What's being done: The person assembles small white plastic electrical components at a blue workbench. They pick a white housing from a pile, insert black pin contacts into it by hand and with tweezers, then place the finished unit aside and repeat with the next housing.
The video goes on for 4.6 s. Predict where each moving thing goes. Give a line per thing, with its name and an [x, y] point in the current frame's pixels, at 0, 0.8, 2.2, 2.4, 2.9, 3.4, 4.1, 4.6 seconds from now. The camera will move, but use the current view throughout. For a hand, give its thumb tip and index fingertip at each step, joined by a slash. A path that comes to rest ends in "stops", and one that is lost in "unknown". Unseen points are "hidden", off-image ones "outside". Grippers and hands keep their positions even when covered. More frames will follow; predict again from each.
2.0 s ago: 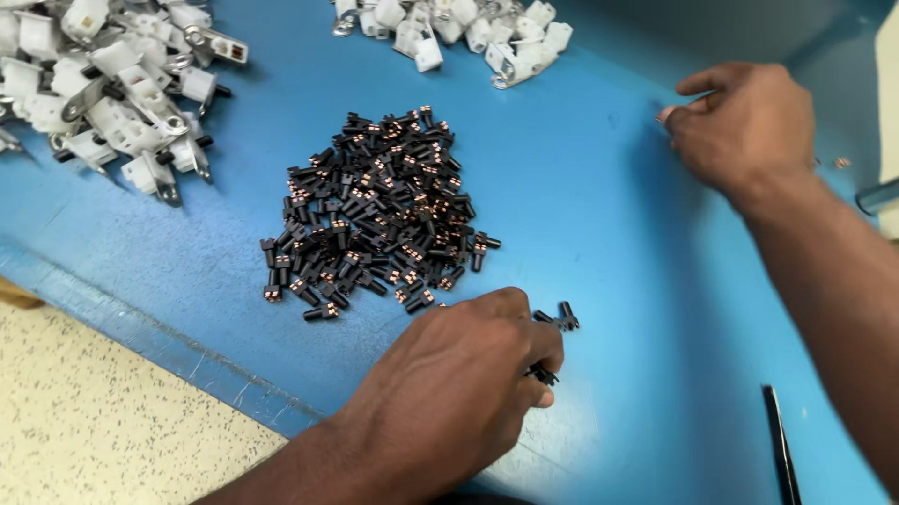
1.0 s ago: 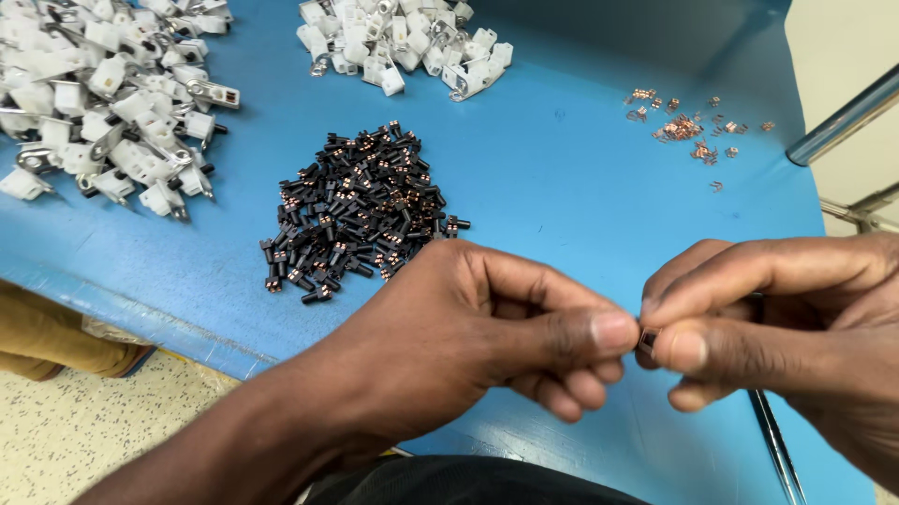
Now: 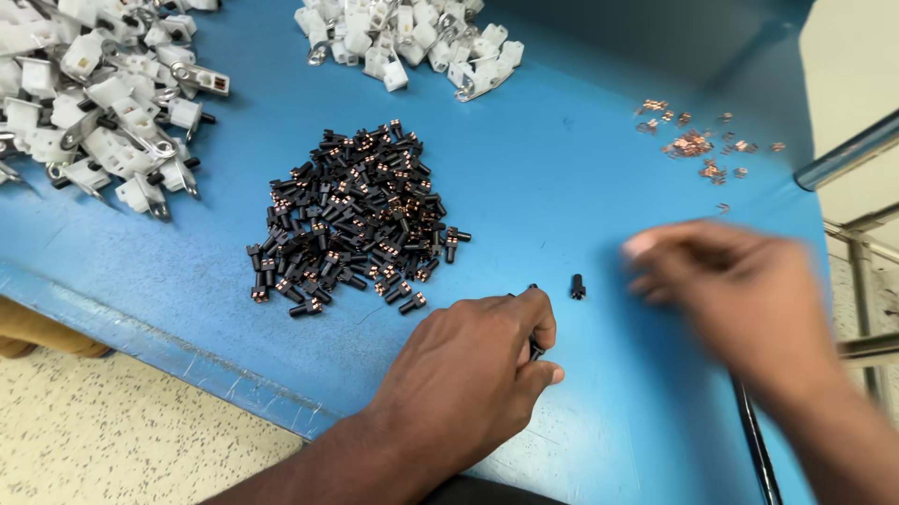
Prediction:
large pile of white housings with black pins: [101, 95] [101, 95] [101, 95] [101, 95] [86, 63] [88, 51] [34, 4] [63, 25]
small black plastic pin: [535, 348] [657, 342] hidden hidden hidden hidden hidden hidden
left hand: [556, 379]/[536, 345] [629, 335]/[606, 296] [307, 316]/[306, 342] [123, 276]/[122, 272] [227, 241]/[159, 91] [166, 176]/[134, 36] [82, 78]/outside [12, 93]/outside
right hand: [647, 254]/[648, 254] [704, 309]/[632, 319] [573, 246]/[582, 236] [423, 184]/[451, 165] [161, 70]/[224, 57] [161, 28]/[187, 37] outside outside

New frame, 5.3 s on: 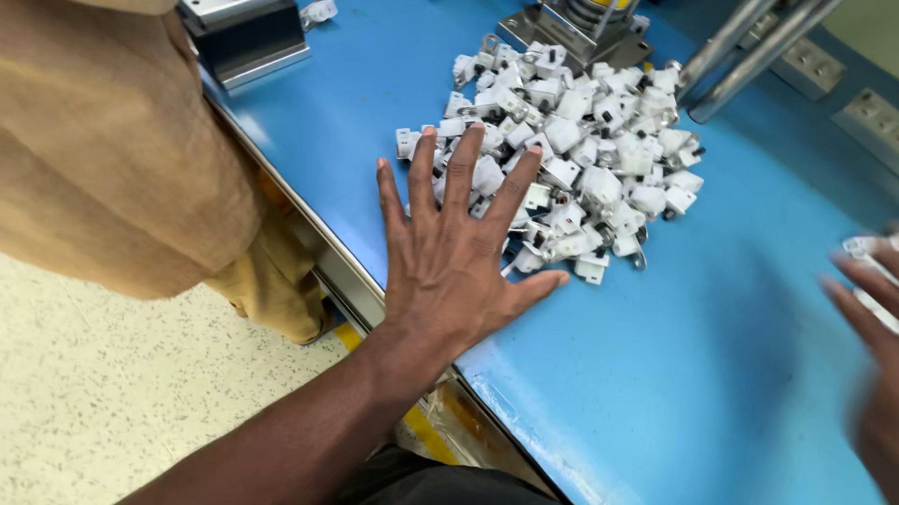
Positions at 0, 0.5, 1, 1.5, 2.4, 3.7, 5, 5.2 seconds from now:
large pile of white housings with black pins: [562, 157] [539, 175] stops
white housing with metal tab: hidden hidden hidden outside [636, 427] [711, 470] outside [801, 465]
black pin with copper contact: hidden hidden hidden hidden hidden outside [832, 475] [841, 476]
left hand: [555, 285]/[528, 157] [725, 367]/[767, 306] outside [731, 477]/[709, 467] [668, 452]/[637, 451] [735, 504]/[697, 480] outside outside/[771, 479]
right hand: [848, 252]/[858, 234] outside outside outside outside outside outside outside/[862, 499]

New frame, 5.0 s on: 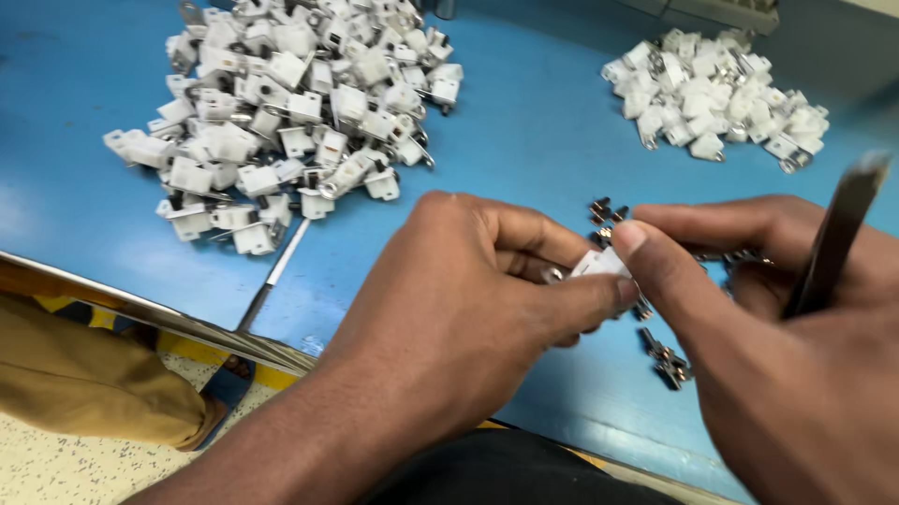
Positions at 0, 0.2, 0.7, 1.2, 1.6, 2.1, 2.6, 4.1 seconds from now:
black metal tweezers: [832, 245] [743, 280] [764, 110] [681, 114] [689, 108] [670, 95] [611, 221] [709, 71]
white housing with metal tab: [598, 268] [564, 237] [592, 224] [541, 216] [547, 213] [192, 83] hidden hidden
white housing with metal tab: hidden hidden hidden hidden hidden hidden [537, 230] [573, 212]
black pin with copper contact: [618, 241] [618, 236] [617, 216] [566, 211] hidden hidden hidden hidden
left hand: [625, 297]/[585, 315] [585, 259]/[561, 265] [604, 262]/[581, 251] [561, 241]/[543, 229] [576, 219]/[580, 217] [217, 105]/[145, 56] [555, 220]/[532, 214] [590, 235]/[556, 225]
right hand: [665, 265]/[675, 250] [618, 232]/[620, 239] [754, 105]/[748, 97] [639, 103]/[642, 103] [609, 151]/[620, 145] [644, 123]/[681, 113] [584, 253]/[580, 246] [698, 85]/[680, 78]

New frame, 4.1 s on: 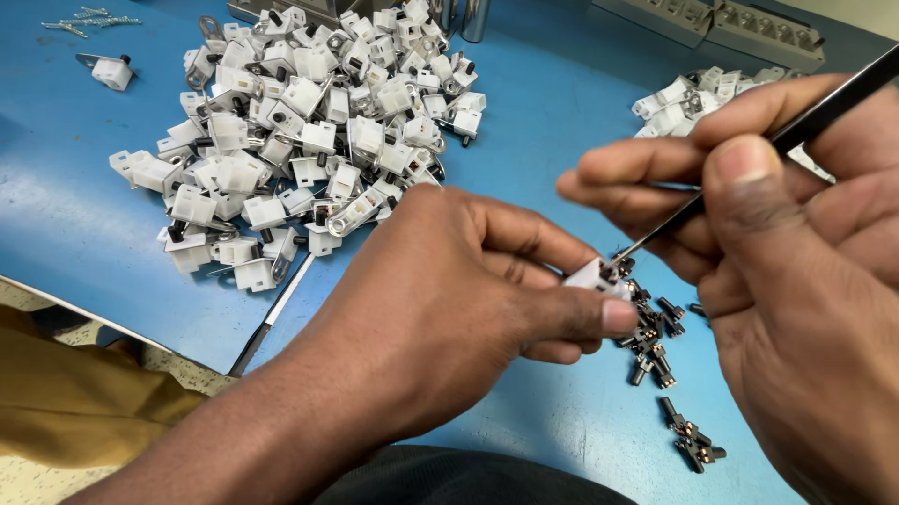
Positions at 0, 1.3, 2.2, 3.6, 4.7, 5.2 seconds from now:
black metal tweezers: [770, 151] [656, 125] [617, 219] [747, 116] [660, 247] [666, 226]
white housing with metal tab: hidden hidden [521, 323] [599, 254] hidden hidden
white housing with metal tab: hidden hidden hidden hidden [494, 296] [523, 301]
left hand: [618, 316]/[578, 287] [263, 90]/[210, 20] [535, 343]/[533, 340] [627, 281]/[604, 296] [514, 299]/[505, 312] [531, 333]/[522, 319]
right hand: [756, 166]/[733, 153] [629, 145]/[659, 144] [590, 237]/[602, 212] [678, 114]/[656, 104] [600, 299]/[622, 294] [611, 278]/[620, 262]

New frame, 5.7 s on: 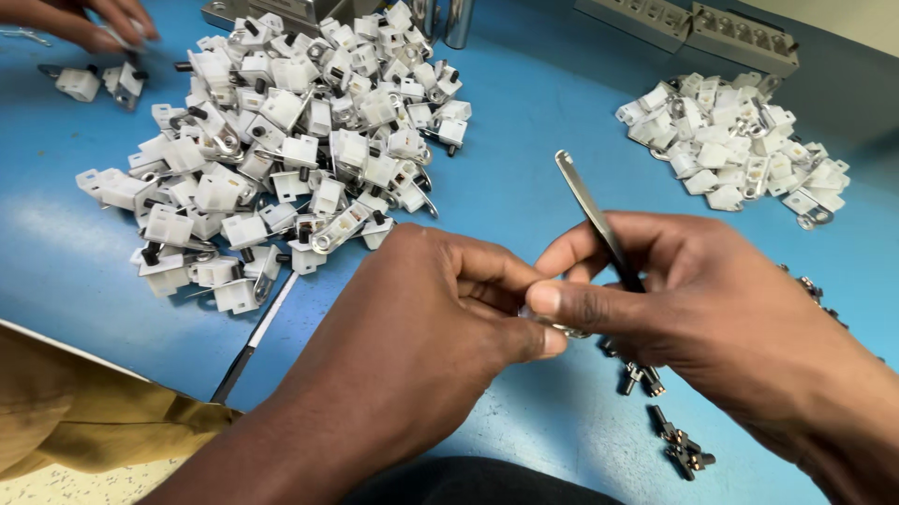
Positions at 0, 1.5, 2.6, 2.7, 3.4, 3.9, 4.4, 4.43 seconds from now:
black metal tweezers: [608, 238] [714, 120] [727, 271] [724, 267] [688, 230] [769, 194] [620, 191] [620, 205]
white housing with metal tab: hidden hidden [543, 360] [559, 349] [570, 274] [586, 291] [538, 300] [535, 301]
black pin with copper contact: hidden hidden hidden [692, 315] [581, 268] hidden hidden hidden
left hand: [563, 346]/[556, 321] [363, 168]/[344, 126] [540, 362]/[541, 353] [570, 370]/[563, 353] [599, 299]/[572, 297] [609, 325]/[600, 308] [536, 327]/[539, 323] [529, 316]/[530, 312]
right hand: [574, 302]/[584, 282] [679, 145]/[692, 147] [691, 309]/[720, 301] [689, 303]/[710, 308] [641, 233]/[615, 233] [633, 179]/[617, 171] [582, 245]/[557, 234] [610, 232]/[586, 221]

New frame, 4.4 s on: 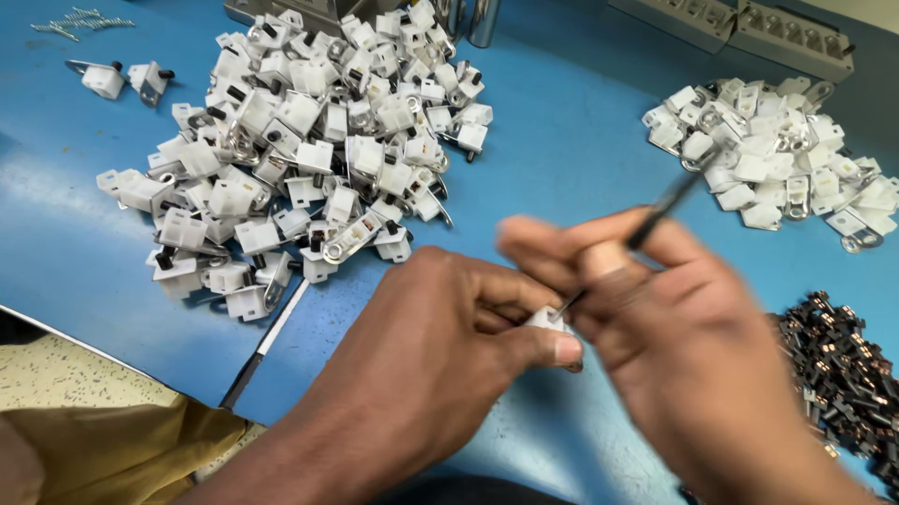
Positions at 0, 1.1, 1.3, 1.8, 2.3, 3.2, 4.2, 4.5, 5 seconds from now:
black metal tweezers: [646, 227] [796, 342] [774, 351] [894, 322] outside [824, 242] [809, 217] [737, 383] [860, 379]
white housing with metal tab: hidden [555, 409] [557, 394] [622, 369] [663, 355] [633, 365] hidden hidden hidden
white housing with metal tab: hidden hidden hidden hidden hidden hidden [713, 227] [576, 412] [615, 410]
black pin with copper contact: hidden [717, 338] [715, 338] [764, 299] [678, 307] hidden hidden hidden hidden
left hand: [542, 339]/[544, 333] [566, 390]/[571, 399] [580, 432]/[576, 420] [657, 412]/[639, 402] [687, 400]/[652, 411] [658, 405]/[626, 430] [357, 166]/[332, 119] [594, 438]/[577, 453] [649, 454]/[628, 417]
right hand: [633, 256]/[608, 241] [721, 358]/[741, 351] [726, 364]/[747, 354] [789, 293]/[769, 280] [705, 323]/[701, 291] [756, 251]/[714, 231] [744, 231]/[737, 245] [688, 410]/[682, 415] [765, 381]/[768, 379]

